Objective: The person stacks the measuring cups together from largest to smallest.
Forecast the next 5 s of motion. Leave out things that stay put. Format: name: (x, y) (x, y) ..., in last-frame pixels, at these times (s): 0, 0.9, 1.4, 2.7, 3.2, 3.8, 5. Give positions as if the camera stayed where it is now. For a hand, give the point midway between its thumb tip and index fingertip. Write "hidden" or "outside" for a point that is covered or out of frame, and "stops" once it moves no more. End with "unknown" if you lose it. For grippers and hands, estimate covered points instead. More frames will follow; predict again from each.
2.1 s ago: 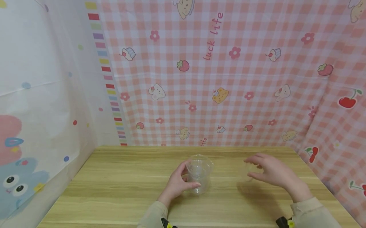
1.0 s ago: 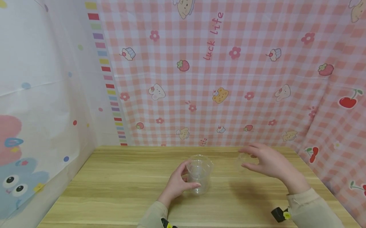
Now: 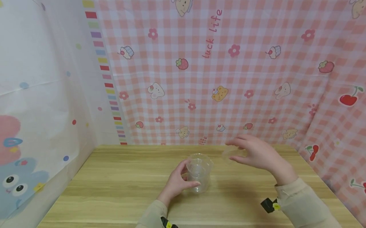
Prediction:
small clear plastic measuring cup: (230, 155) (216, 153) (211, 152) (203, 159) (201, 163) (200, 165) (198, 168)
right hand: (225, 150) (212, 148) (207, 149) (199, 155) (197, 158) (196, 159) (193, 164)

